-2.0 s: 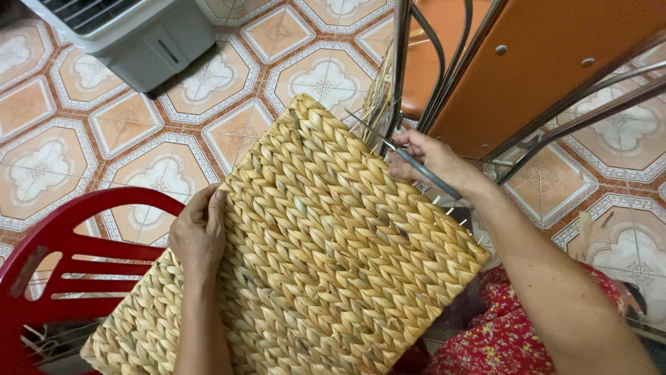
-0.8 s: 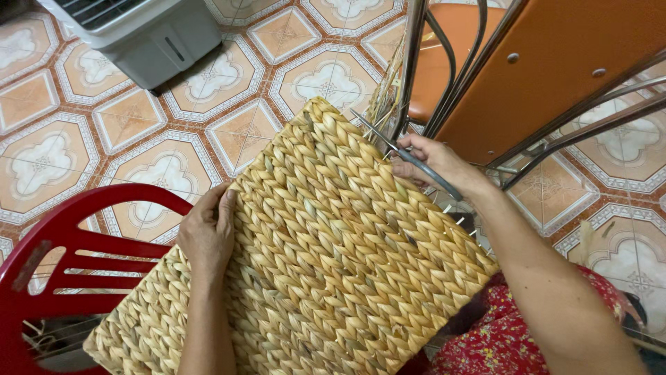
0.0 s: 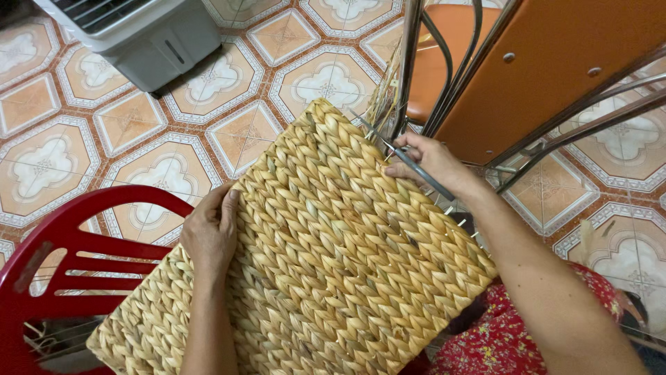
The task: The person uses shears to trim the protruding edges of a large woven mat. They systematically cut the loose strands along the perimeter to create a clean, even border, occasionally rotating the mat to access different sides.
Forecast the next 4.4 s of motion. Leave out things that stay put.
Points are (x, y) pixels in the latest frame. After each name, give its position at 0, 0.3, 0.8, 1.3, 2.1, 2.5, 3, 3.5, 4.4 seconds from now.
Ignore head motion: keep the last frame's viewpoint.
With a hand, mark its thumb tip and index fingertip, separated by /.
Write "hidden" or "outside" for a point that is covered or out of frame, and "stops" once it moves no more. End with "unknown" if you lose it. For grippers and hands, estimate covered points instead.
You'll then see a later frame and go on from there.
metal shears: (400, 154) (395, 147) (395, 143) (397, 138) (400, 148) (398, 151) (397, 151) (383, 168) (371, 159)
right hand: (389, 172)/(396, 160) (377, 160)/(381, 145) (379, 160)/(383, 145) (380, 156)/(389, 145) (390, 181)/(409, 159) (386, 181)/(401, 154) (388, 181)/(402, 155) (389, 205)/(392, 159) (380, 191)/(376, 150)

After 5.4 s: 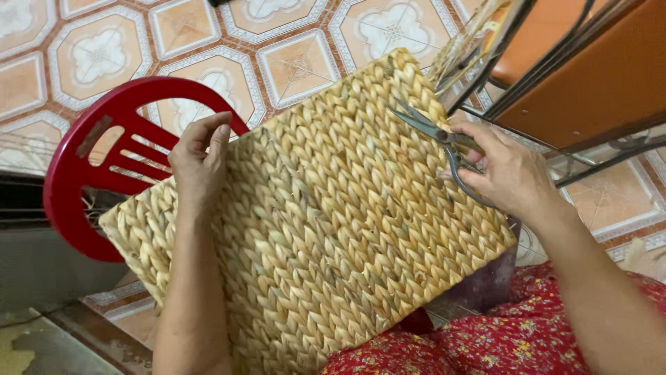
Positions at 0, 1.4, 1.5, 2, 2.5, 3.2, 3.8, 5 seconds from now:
woven straw mat: (317, 214) (328, 218) (324, 215) (332, 213) (321, 215) (330, 211) (310, 218) (331, 212)
metal shears: (445, 139) (464, 150) (434, 173) (413, 191) (447, 180) (497, 154) (474, 158) (610, 164)
left hand: (224, 126)/(224, 116) (345, 161)/(341, 153) (345, 163)/(339, 155) (360, 162)/(353, 156) (344, 130)/(350, 138) (436, 135)/(435, 123) (397, 89)/(401, 92) (116, 180)/(125, 168)
right hand: (449, 175)/(459, 127) (450, 180)/(478, 143) (434, 210)/(446, 172) (426, 227)/(427, 185) (447, 221)/(461, 176) (483, 185)/(508, 155) (467, 194)/(491, 156) (582, 189)/(616, 162)

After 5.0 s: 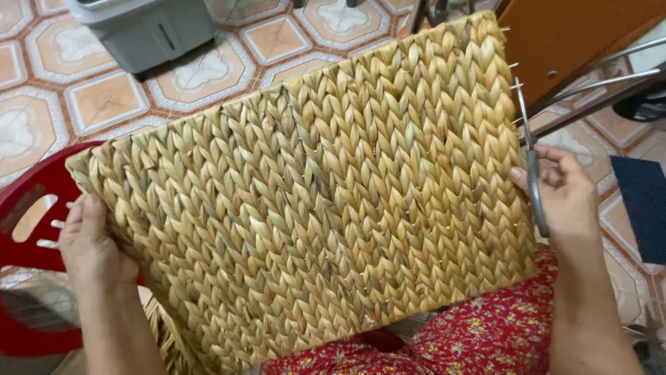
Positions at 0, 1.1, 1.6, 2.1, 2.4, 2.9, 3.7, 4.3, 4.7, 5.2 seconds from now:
woven straw mat: (323, 203) (403, 179) (410, 184) (414, 188) (411, 196) (408, 192) (404, 198) (412, 196) (418, 197) (417, 200)
metal shears: (531, 151) (613, 214) (607, 229) (626, 213) (612, 223) (607, 228) (595, 237) (490, 156) (475, 135) (469, 136)
left hand: (96, 193)/(106, 181) (186, 103)/(201, 96) (223, 127)/(218, 111) (231, 129)/(225, 113) (233, 130)/(233, 119) (230, 126)/(195, 102) (239, 109)/(232, 86) (416, 105)/(405, 90) (413, 91)/(402, 88) (418, 90)/(405, 86)
right hand: (515, 172)/(534, 149) (590, 187)/(607, 173) (586, 206)/(598, 204) (592, 227)/(630, 226) (578, 235)/(612, 233) (575, 238)/(608, 231) (567, 245)/(600, 242) (488, 193)/(507, 149) (481, 176)/(491, 129) (475, 174)/(479, 129)

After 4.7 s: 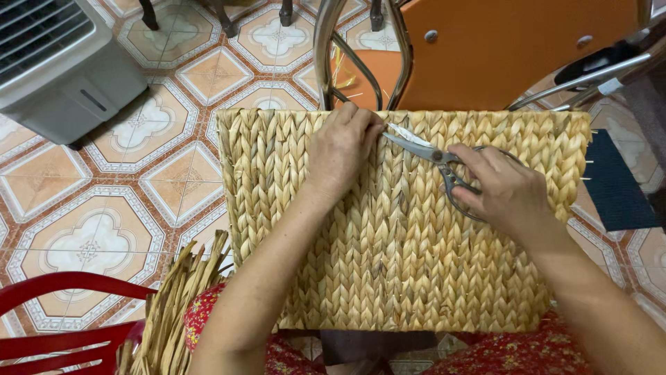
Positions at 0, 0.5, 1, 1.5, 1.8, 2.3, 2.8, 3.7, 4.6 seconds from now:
woven straw mat: (401, 221) (400, 224) (411, 223) (398, 232) (391, 233) (371, 230) (371, 230) (371, 230) (360, 184)
metal shears: (441, 158) (436, 160) (419, 160) (349, 145) (339, 143) (359, 152) (345, 180) (386, 192) (352, 240)
left hand: (381, 127)/(371, 126) (385, 127)/(374, 125) (273, 132)/(266, 121) (275, 135)/(267, 133) (276, 130)/(269, 131) (213, 134)/(216, 135) (259, 169)/(256, 174) (201, 223)/(191, 208) (290, 252)/(281, 251)
right hand: (452, 193)/(454, 152) (447, 193)/(443, 153) (437, 196)/(432, 151) (373, 175)/(359, 132) (362, 174)/(349, 133) (377, 183)/(367, 147) (369, 209)/(353, 170) (390, 221)/(389, 193) (377, 256)/(354, 232)

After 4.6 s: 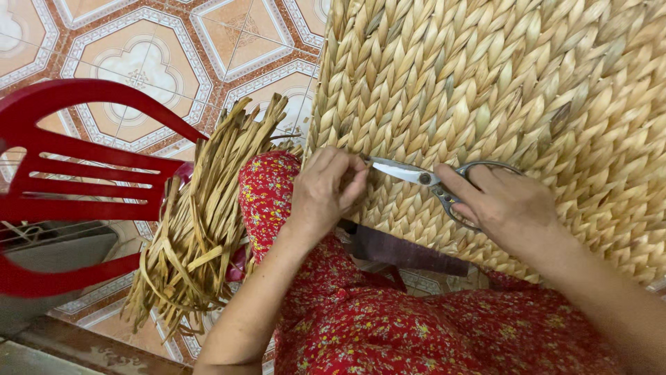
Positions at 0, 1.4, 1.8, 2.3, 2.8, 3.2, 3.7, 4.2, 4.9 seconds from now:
woven straw mat: (510, 115) (506, 106) (505, 106) (503, 106) (501, 111) (504, 112) (499, 109) (529, 116) (541, 130)
metal shears: (430, 180) (400, 230) (398, 232) (389, 231) (394, 219) (381, 217) (391, 224) (379, 223) (652, 239)
left hand: (362, 172)/(353, 168) (318, 226)/(314, 224) (329, 214)/(322, 221) (319, 213)/(312, 211) (325, 217)/(316, 214) (322, 219)/(321, 222) (316, 217)/(314, 200) (328, 216)/(324, 212) (293, 121)/(287, 96)
right hand: (452, 207)/(438, 172) (412, 266)/(402, 220) (406, 269)/(400, 230) (403, 267)/(398, 215) (417, 240)/(399, 203) (409, 224)/(388, 203) (417, 251)/(397, 210) (400, 246)/(387, 209) (625, 227)/outside

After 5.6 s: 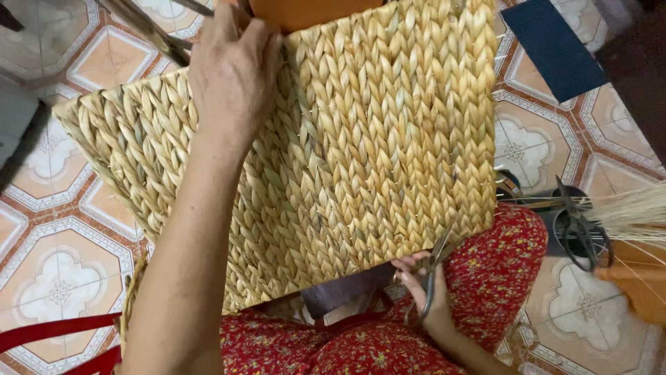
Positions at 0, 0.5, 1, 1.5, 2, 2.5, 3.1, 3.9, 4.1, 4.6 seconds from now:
woven straw mat: (317, 167) (325, 154) (309, 126) (312, 169) (349, 184) (323, 190) (344, 188) (319, 182) (323, 183) (324, 185)
metal shears: (432, 262) (456, 261) (571, 92) (115, 42) (177, 89) (185, 105) (269, 25) (325, 117) (323, 113) (306, 111)
left hand: (276, 36)/(265, 28) (295, 41)/(270, 20) (216, 244)/(217, 241) (310, 271)/(311, 263) (350, 280)/(359, 271) (329, 281)/(338, 272) (327, 282)/(334, 278) (238, 151)/(224, 141) (244, 135)/(221, 121) (234, 124)/(226, 120)
right hand: (403, 275)/(411, 259) (425, 267)/(434, 248) outside (180, 65)/(134, 42) (207, 109)/(175, 81) (206, 117)/(183, 98) (235, 67)/(230, 26) (354, 142)/(335, 106) (349, 135)/(327, 98) (338, 133)/(306, 95)

